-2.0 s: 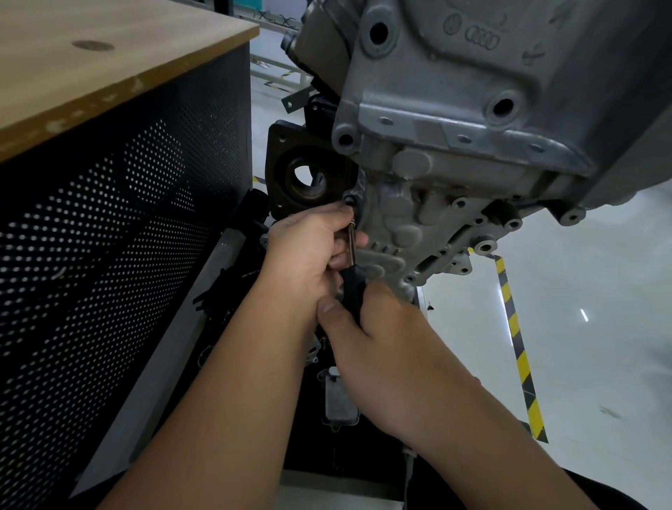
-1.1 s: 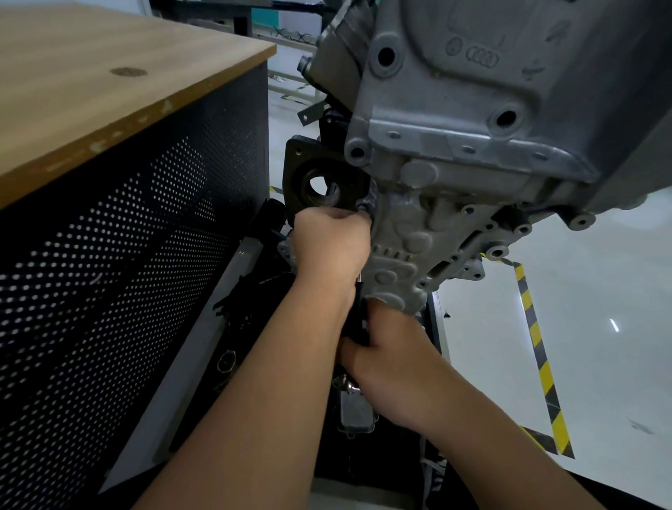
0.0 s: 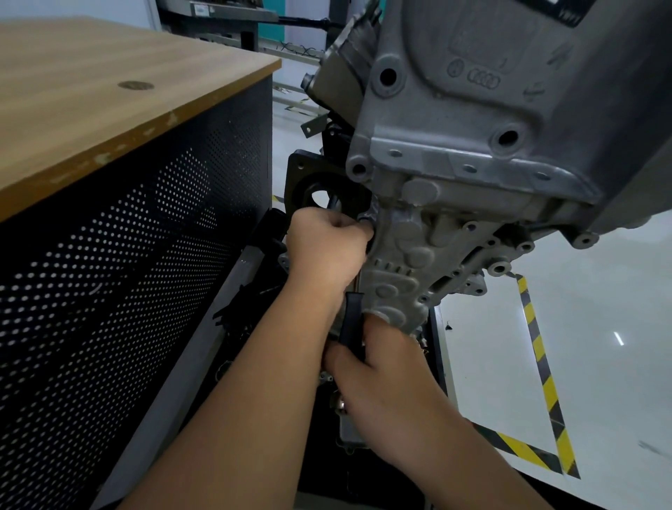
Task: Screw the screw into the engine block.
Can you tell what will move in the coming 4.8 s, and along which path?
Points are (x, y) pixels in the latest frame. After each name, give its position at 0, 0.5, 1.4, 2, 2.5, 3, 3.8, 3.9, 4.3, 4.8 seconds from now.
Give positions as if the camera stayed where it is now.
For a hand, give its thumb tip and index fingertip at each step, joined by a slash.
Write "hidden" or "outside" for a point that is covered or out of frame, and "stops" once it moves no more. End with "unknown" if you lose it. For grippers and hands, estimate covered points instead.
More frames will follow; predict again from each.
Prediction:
red-handled ratchet wrench: (352, 406) (416, 411) (359, 412) (364, 411) (399, 414) (403, 405) (406, 405) (389, 408) (423, 405) (425, 400)
black-handled socket driver: (353, 305) (352, 302) (356, 298) (357, 318) (342, 294) (343, 289) (360, 310) (359, 312) (368, 310) (358, 299)
left hand: (363, 229)/(360, 244) (362, 233)/(357, 228) (365, 237)/(359, 229) (376, 275)/(386, 293) (357, 297)/(357, 333) (366, 280)/(361, 305) (391, 283)/(380, 287) (394, 287)/(378, 288) (400, 280)/(387, 282) (383, 250)/(389, 264)
right hand: (329, 346)/(338, 360) (327, 341)/(333, 334) (309, 341)/(319, 337) (324, 434)/(361, 401) (378, 435)/(384, 411) (381, 421)/(401, 412) (435, 372)/(408, 393) (408, 376)/(384, 397) (403, 369)/(397, 378) (396, 351)/(391, 349)

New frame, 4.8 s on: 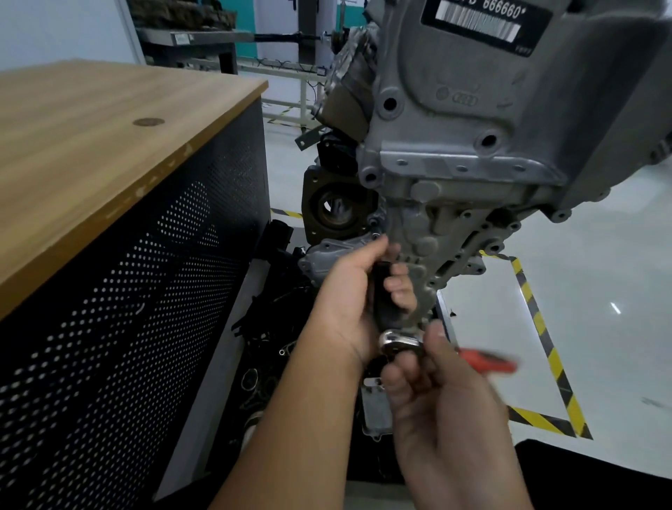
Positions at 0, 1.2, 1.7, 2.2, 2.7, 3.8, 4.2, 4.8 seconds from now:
red-handled ratchet wrench: (452, 354) (453, 359) (436, 373) (441, 371) (466, 356) (520, 439) outside hidden
black-handled socket driver: (382, 286) (385, 296) (383, 303) (382, 296) (388, 294) (458, 352) (530, 461) hidden
left hand: (397, 243)/(405, 254) (385, 262)/(392, 255) (388, 260)/(400, 254) (389, 255)/(398, 252) (392, 251)/(395, 255) (445, 183)/(516, 206) (511, 170)/(559, 207) unknown
right hand: (424, 319)/(419, 320) (410, 327)/(399, 343) (413, 340)/(402, 349) (418, 337)/(435, 360) (423, 328)/(428, 345) (491, 401)/(449, 415) outside unknown

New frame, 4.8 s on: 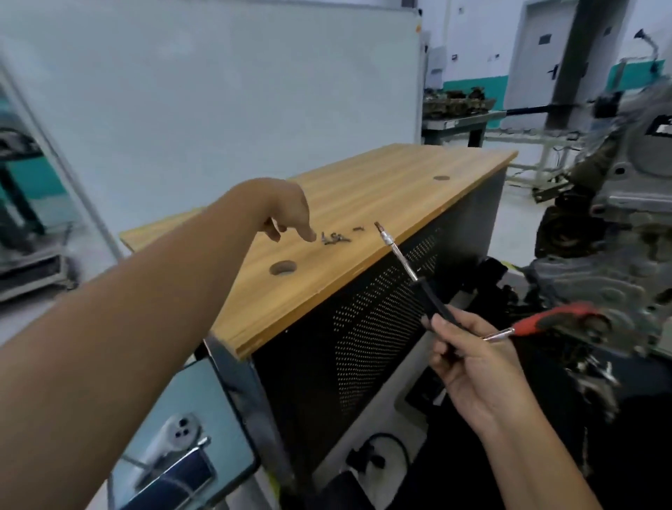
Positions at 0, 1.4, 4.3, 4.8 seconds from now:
black-handled socket driver: (421, 284) (435, 297) (549, 309) (552, 305)
left hand: (313, 237)/(299, 224) (321, 239)/(321, 230) (551, 265)/(554, 260) (549, 260)/(552, 255)
right hand: (432, 324)/(429, 311) (450, 322)/(457, 328) unknown

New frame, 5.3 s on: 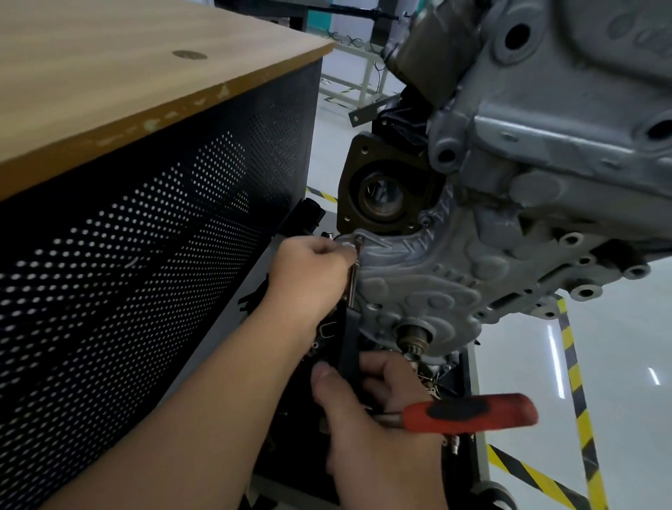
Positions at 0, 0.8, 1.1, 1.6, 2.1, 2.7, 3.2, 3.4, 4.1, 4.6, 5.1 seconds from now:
red-handled ratchet wrench: (425, 416) (425, 415) (375, 436) (389, 442) (349, 426) (378, 430) (392, 431) (335, 416) (369, 428) (342, 426) (347, 427)
black-handled socket driver: (350, 326) (340, 310) (330, 311) (337, 316) (331, 317) (335, 316) (334, 314) (333, 317) (330, 315) stops
left hand: (349, 248)/(356, 257) (359, 269)/(379, 286) (360, 283)/(370, 272) (371, 284)/(373, 277) (353, 285)/(377, 267) (355, 290)/(380, 278) (355, 292)/(362, 265) (356, 281)/(361, 268) (346, 291)/(361, 261) (351, 284)/(368, 278) (350, 294)/(363, 278)
right hand: (311, 364)/(331, 371) (487, 405)/(493, 423) (397, 439)/(400, 462) (359, 457)/(381, 450) (319, 435)/(334, 425) (344, 466)/(375, 451) (347, 433)/(371, 436) (322, 429)/(348, 464) (322, 432)/(344, 413) (319, 440)/(352, 450) (320, 430)/(348, 440)

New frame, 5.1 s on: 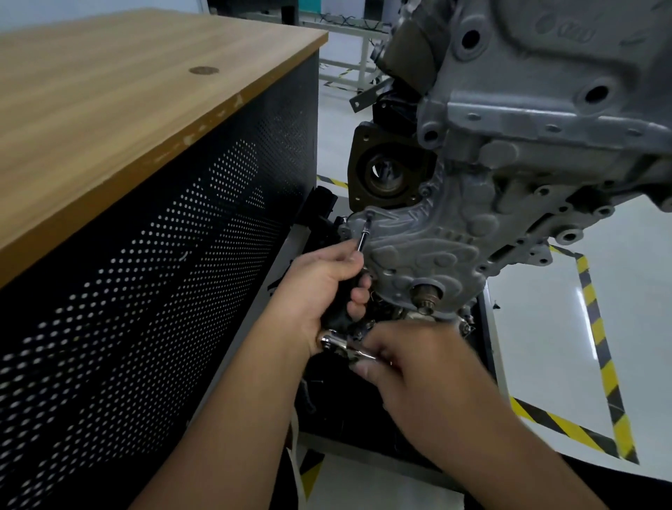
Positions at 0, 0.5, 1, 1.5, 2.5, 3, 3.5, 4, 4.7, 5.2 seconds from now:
red-handled ratchet wrench: (373, 359) (360, 354) (370, 359) (373, 355) (357, 359) (342, 354) (406, 406) (356, 390) stops
left hand: (365, 261)/(376, 247) (361, 244)/(381, 259) (369, 270)/(381, 265) (367, 262)/(379, 251) (358, 276)/(376, 273) (355, 275)/(363, 272) (363, 269)/(350, 256) (353, 261)/(367, 271) (354, 270)/(361, 266) (363, 265)/(366, 269)
right hand: (353, 363)/(374, 368) (345, 365)/(375, 379) (366, 370)/(391, 383) (357, 366)/(384, 375) (349, 365)/(372, 375) (324, 347)/(338, 354) (386, 296)/(382, 299) (332, 307)/(326, 326) (344, 294)/(324, 321) (345, 292)/(323, 322)

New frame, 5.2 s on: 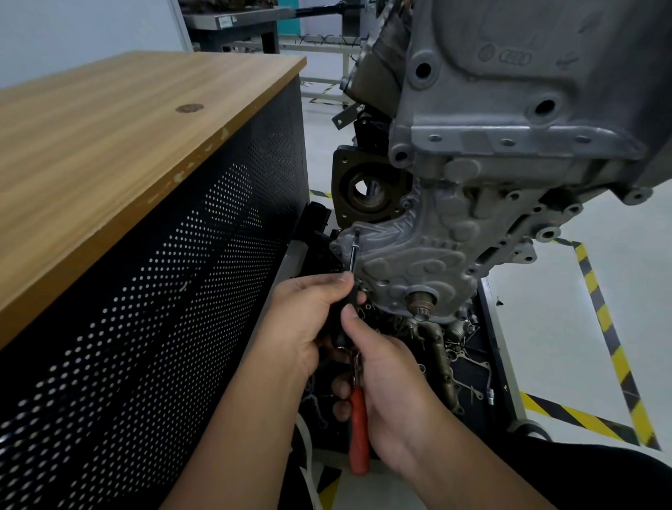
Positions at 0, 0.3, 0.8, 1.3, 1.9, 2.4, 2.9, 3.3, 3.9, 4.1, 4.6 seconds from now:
red-handled ratchet wrench: (358, 405) (362, 401) (351, 404) (348, 400) (345, 394) (340, 397) (356, 397) (374, 413) (358, 383) (353, 381) (353, 380)
left hand: (354, 279)/(357, 283) (360, 279)/(350, 280) (351, 284)/(356, 286) (361, 287)/(365, 290) (349, 284)/(357, 285) (352, 275)/(362, 283) (352, 278)/(372, 284) (359, 278)/(369, 290) (356, 267)/(368, 279) (357, 268)/(367, 281) (356, 261)/(363, 277)
right hand: (337, 308)/(320, 338) (325, 318)/(324, 342) (338, 315)/(320, 335) (337, 332)/(352, 365) (325, 320)/(322, 332) (328, 312)/(307, 333) (314, 326)/(331, 334) (352, 318)/(346, 335) (325, 370)/(339, 363) (319, 366)/(333, 362) (321, 369)/(332, 358)

